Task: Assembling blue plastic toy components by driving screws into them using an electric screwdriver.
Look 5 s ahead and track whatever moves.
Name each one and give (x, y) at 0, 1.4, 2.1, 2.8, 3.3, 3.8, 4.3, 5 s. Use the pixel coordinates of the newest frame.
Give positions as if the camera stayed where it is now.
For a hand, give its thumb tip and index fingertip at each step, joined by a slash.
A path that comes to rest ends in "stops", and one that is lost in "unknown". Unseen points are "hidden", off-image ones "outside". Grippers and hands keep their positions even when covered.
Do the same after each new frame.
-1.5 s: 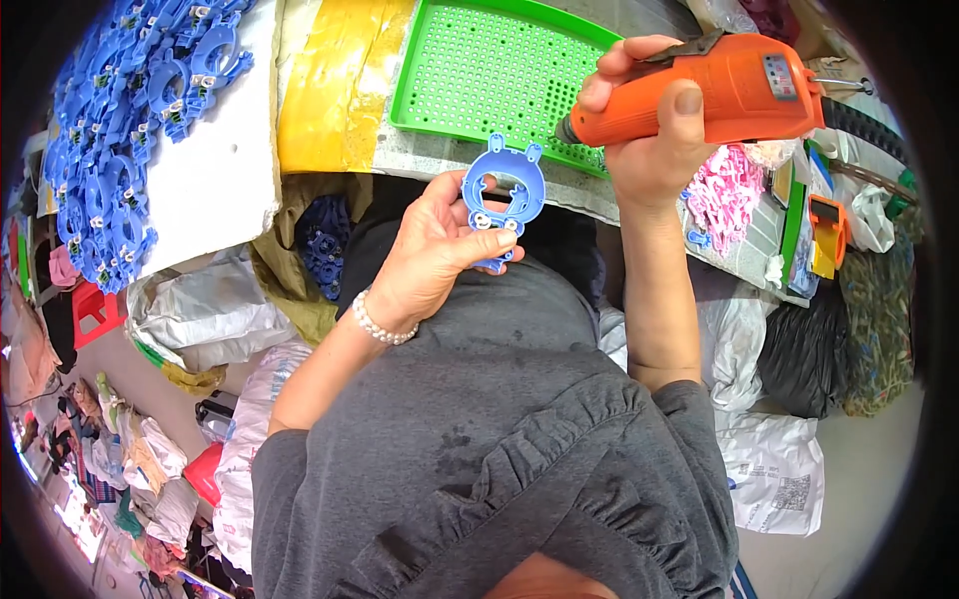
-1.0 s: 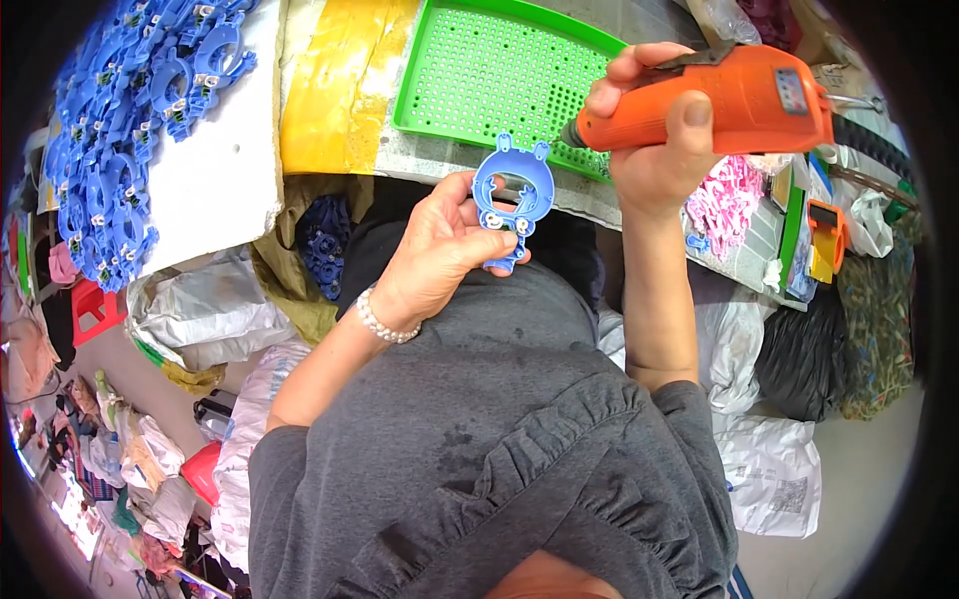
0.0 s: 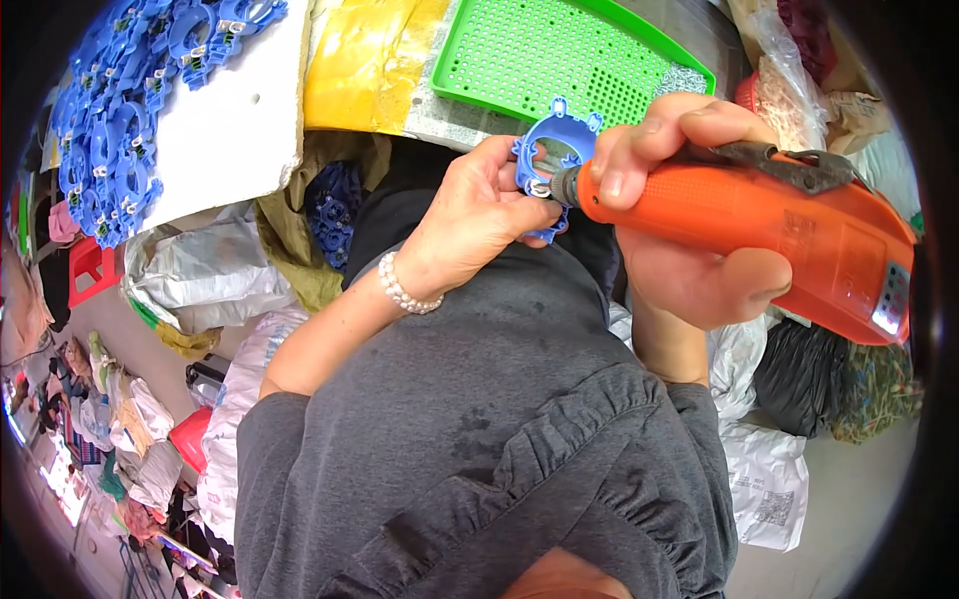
orange electric screwdriver: (749, 222) (768, 181) (768, 180) (767, 181) (764, 182) (760, 176) (767, 188) (768, 201)
blue plastic ring-shaped toy shell: (249, 10) (249, 10) (249, 10) (246, 13) (252, 18) (269, 50) (276, 49) (291, 60)
left hand: (559, 207)/(556, 157) (368, 238)/(354, 217) (243, 62)/(224, 44) (242, 58)/(236, 47) (243, 56)/(238, 43) (258, 92)/(248, 79) (258, 74)/(232, 67) (287, 95)/(263, 61)
right hand: (789, 334)/(707, 114) (819, 251)/(753, 90) (791, 215)/(739, 101) (782, 210)/(732, 107) (774, 204)/(729, 107) (768, 200)/(723, 103) (777, 215)/(734, 115) (773, 228)/(734, 122)

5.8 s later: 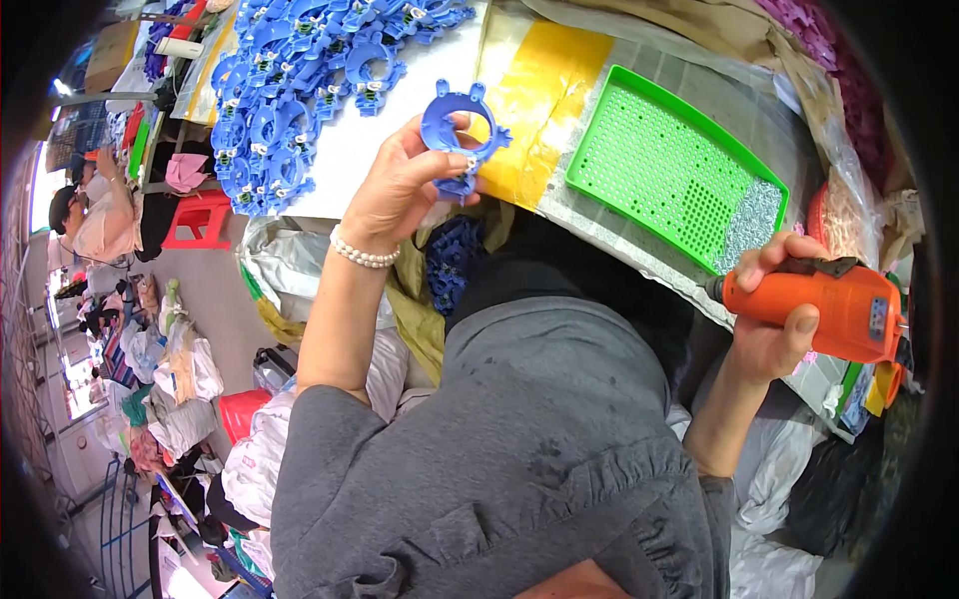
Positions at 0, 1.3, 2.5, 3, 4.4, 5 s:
orange electric screwdriver: (812, 304) (840, 259) (815, 264) (830, 268) (793, 201) (802, 205)
blue plastic ring-shaped toy shell: (458, 136) (613, 238) (604, 249) (601, 254) (611, 251) (613, 250)
left hand: (462, 158)/(468, 126) (589, 234)/(619, 217) (601, 266)/(608, 220) (603, 283)/(601, 233) (614, 280)/(609, 240) (609, 292)/(610, 239)
right hand: (810, 321)/(793, 231) (853, 256)/(831, 186) (831, 263)/(808, 192) (848, 277)/(811, 188) (796, 201)/(756, 150) (817, 212)/(768, 150)

